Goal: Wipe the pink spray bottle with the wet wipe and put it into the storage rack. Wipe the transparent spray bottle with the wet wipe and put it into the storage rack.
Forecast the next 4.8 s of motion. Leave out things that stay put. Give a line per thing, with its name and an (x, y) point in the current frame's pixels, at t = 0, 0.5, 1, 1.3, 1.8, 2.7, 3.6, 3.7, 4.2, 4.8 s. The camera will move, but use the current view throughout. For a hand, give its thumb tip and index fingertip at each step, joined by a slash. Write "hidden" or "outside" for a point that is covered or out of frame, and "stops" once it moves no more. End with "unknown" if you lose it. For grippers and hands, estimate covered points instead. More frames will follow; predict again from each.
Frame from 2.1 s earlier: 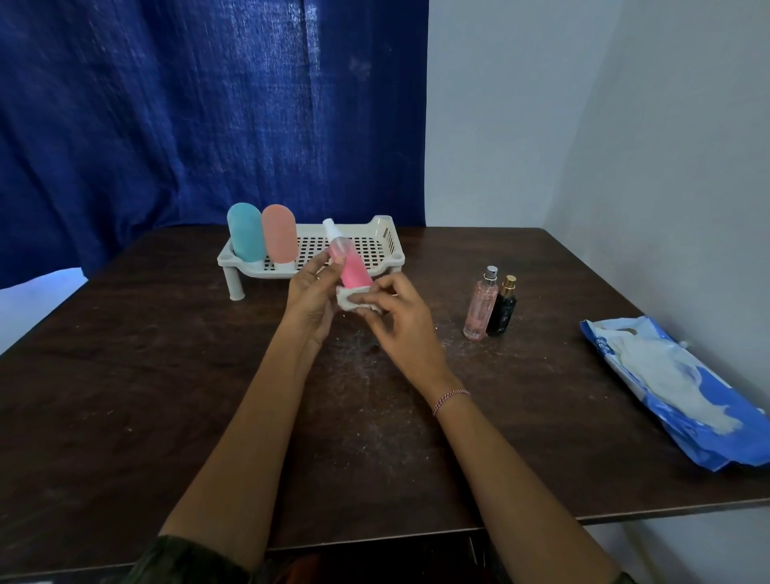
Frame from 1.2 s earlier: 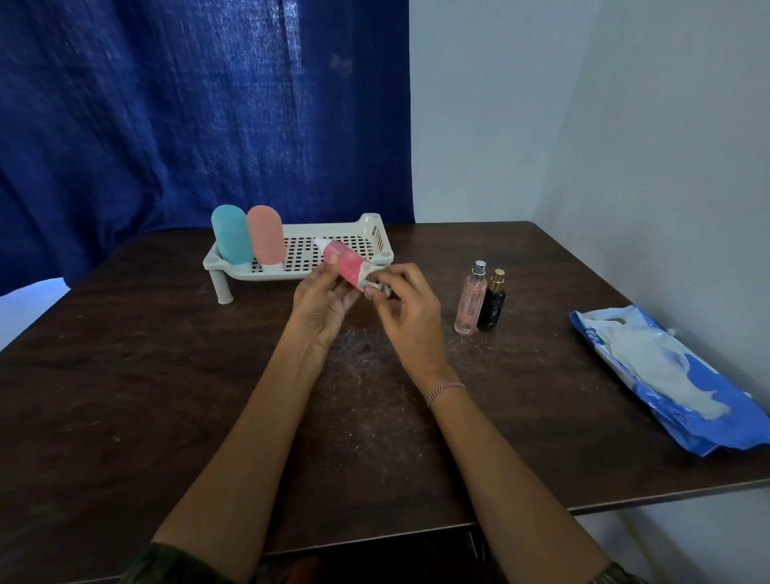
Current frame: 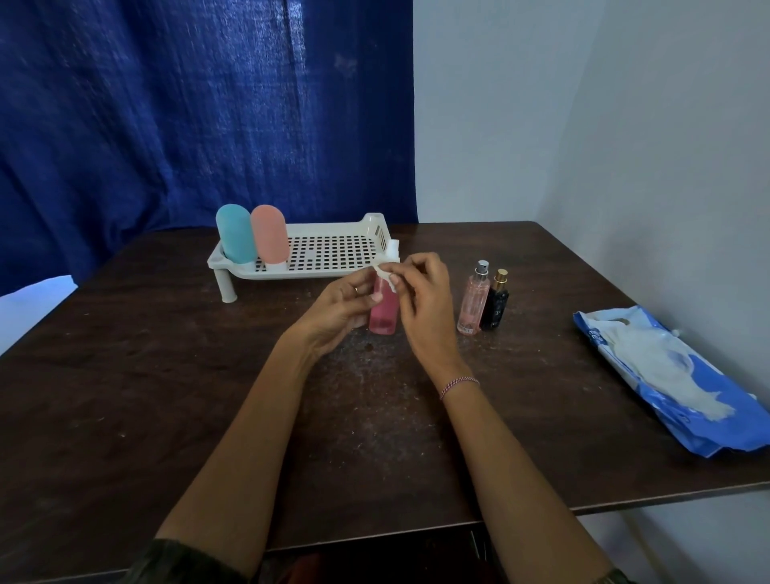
pink spray bottle with white cap: (385, 295) (381, 285) (361, 265) (355, 264) (352, 259) (309, 234) (303, 235) stops
crumpled white wet wipe: (385, 270) (397, 270) (381, 309) (361, 343) stops
left hand: (385, 297)/(388, 267) (379, 295)/(376, 260) (366, 281)/(348, 246) (363, 281)/(344, 246) (358, 273)/(335, 245) (301, 251)/(299, 246) (297, 247)/(301, 248) (295, 248)/(297, 249) (317, 260)/(308, 248) (431, 261)/(423, 241)
right hand: (397, 278)/(389, 266) (403, 278)/(398, 266) (378, 319)/(375, 312) (363, 328)/(368, 330) (348, 277)/(363, 260) (303, 241)/(313, 249) (304, 248)/(307, 257) (306, 251)/(309, 258) (334, 251)/(339, 231) (461, 237)/(453, 238)

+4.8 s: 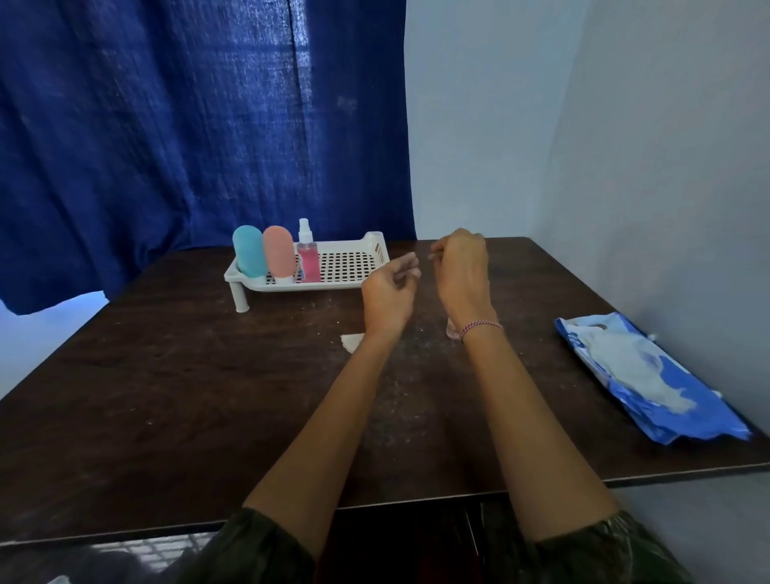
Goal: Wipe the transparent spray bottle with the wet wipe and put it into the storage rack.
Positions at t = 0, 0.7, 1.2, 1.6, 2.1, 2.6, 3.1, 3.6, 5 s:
crumpled white wet wipe: (353, 342) (353, 342) (353, 342) (353, 342) (361, 350) (374, 278) (363, 275) (375, 283) (377, 285)
transparent spray bottle with silver cap: (452, 328) (442, 300) (368, 301) (364, 301) (364, 296) (373, 309) (369, 319) (373, 313) (374, 312)
left hand: (418, 272)/(412, 255) (431, 292)/(431, 273) (372, 292)/(364, 276) (369, 293)/(357, 277) (367, 292)/(358, 275) (379, 296)/(370, 280) (367, 296)/(364, 281) (374, 299)/(363, 281) (372, 300)/(363, 266)
right hand: (444, 251)/(438, 252) (444, 271)/(436, 267) (374, 275)/(371, 262) (388, 288)/(388, 282) (358, 356)/(354, 341) (377, 279)/(378, 267) (365, 271)/(368, 260) (369, 283)/(373, 266) (370, 282)/(385, 273)

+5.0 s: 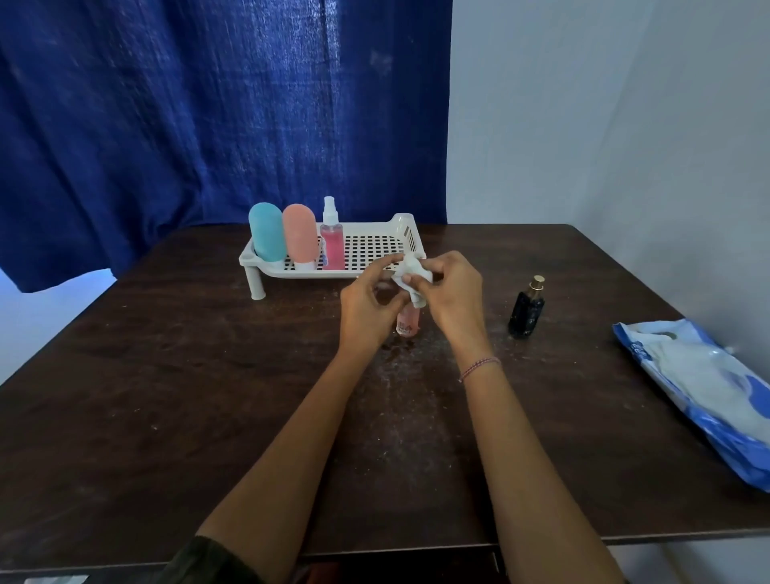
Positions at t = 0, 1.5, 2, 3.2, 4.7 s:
crumpled white wet wipe: (411, 277) (397, 291) (391, 293) (395, 328) (388, 299)
transparent spray bottle with silver cap: (409, 309) (390, 302) (390, 306) (381, 294) (391, 311)
left hand: (406, 294)/(396, 255) (391, 273)/(386, 259) (389, 270)/(379, 260) (366, 269)/(354, 260) (379, 273)/(380, 256)
right hand: (404, 274)/(421, 263) (403, 291)/(402, 281) (392, 302)/(397, 291) (400, 325)/(403, 312) (399, 299)/(399, 287)

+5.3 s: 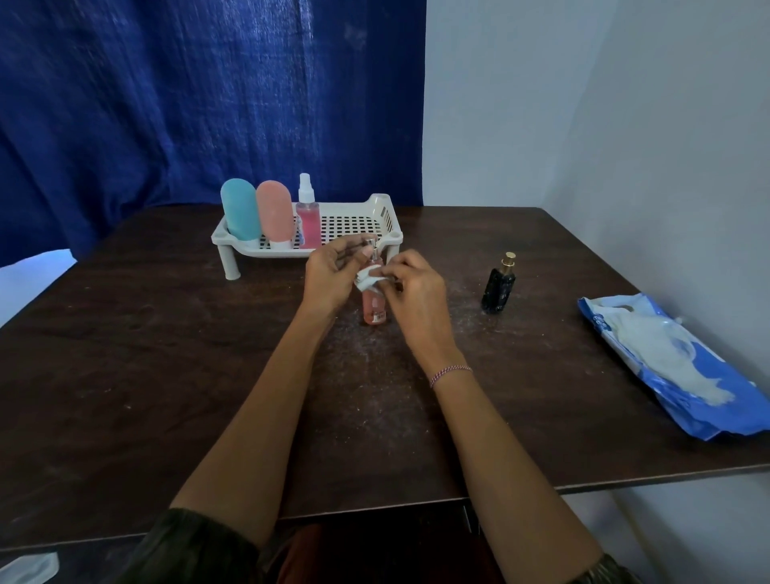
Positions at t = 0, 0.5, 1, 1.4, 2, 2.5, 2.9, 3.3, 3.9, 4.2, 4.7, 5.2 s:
crumpled white wet wipe: (371, 277) (372, 322) (374, 274) (377, 269) (375, 272) (361, 309) (364, 300) (369, 316) (364, 297) (366, 289) (385, 277) (361, 294)
transparent spray bottle with silver cap: (374, 291) (364, 278) (375, 291) (375, 289) (370, 290) (356, 277) (354, 275) (354, 278) (355, 282) (360, 288) (371, 294) (364, 282)
left hand: (367, 253)/(366, 238) (354, 249)/(350, 236) (369, 253)/(364, 238) (370, 255)/(370, 237) (366, 252)/(371, 232) (356, 245)/(352, 228) (348, 245)/(345, 229) (349, 244)/(345, 228) (351, 246)/(344, 230) (354, 250)/(350, 237) (371, 255)/(372, 239) (357, 251)/(357, 234)
right hand: (378, 281)/(380, 269) (377, 313)/(378, 299) (384, 273)/(379, 260) (389, 274)/(382, 257) (381, 279)/(380, 261) (369, 307)/(364, 296) (368, 305)/(362, 273) (370, 318)/(366, 302) (371, 300)/(364, 288) (377, 291)/(368, 278) (393, 275)/(381, 266) (369, 296)/(367, 275)

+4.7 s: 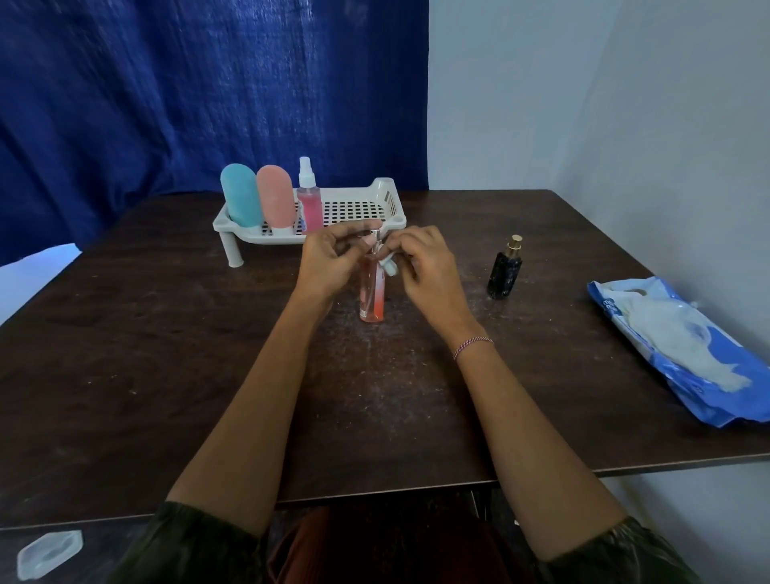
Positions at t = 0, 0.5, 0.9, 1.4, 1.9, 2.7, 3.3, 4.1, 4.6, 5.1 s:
crumpled white wet wipe: (387, 261) (363, 279) (363, 287) (359, 290) (360, 294) (367, 305) (365, 265) (376, 262) (384, 254) (380, 257)
transparent spray bottle with silver cap: (373, 279) (366, 267) (361, 263) (363, 263) (363, 262) (360, 261) (373, 282) (371, 277) stops
left hand: (373, 239)/(374, 223) (359, 235)/(359, 218) (353, 234)/(352, 219) (356, 234)/(356, 219) (361, 233)/(357, 217) (354, 232)/(349, 218) (365, 243)/(363, 228) (368, 239)/(371, 221) (373, 240)/(375, 221) (368, 238)/(380, 221)
right hand: (395, 259)/(383, 250) (371, 281)/(369, 260) (370, 283)/(371, 268) (367, 288)/(367, 275) (371, 291)/(365, 277) (379, 298)/(365, 289) (373, 270)/(367, 259) (386, 261)/(382, 250) (391, 256)/(387, 243) (388, 258)/(383, 242)

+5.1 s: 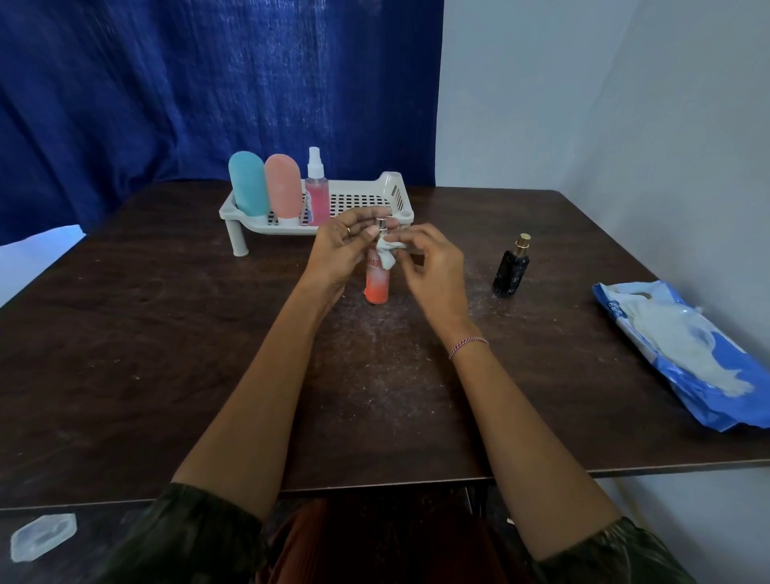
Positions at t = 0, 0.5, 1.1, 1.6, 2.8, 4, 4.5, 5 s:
crumpled white wet wipe: (387, 250) (390, 249) (374, 295) (365, 273) (390, 240) (412, 232) (393, 263) (377, 298)
transparent spray bottle with silver cap: (379, 265) (376, 265) (366, 257) (353, 249) (365, 222) (397, 247) (370, 229) (358, 220)
left hand: (376, 231)/(389, 214) (381, 227)/(381, 211) (361, 222)/(358, 210) (337, 219)/(343, 204) (360, 219)/(369, 217) (392, 248)/(402, 223) (372, 231)/(361, 206) (367, 226)/(339, 198)
right hand: (395, 252)/(391, 236) (393, 249)/(395, 233) (382, 283)/(377, 271) (377, 270)/(367, 256) (380, 256)/(393, 231) (417, 239)/(413, 220) (403, 265)/(391, 254) (384, 274)/(389, 245)

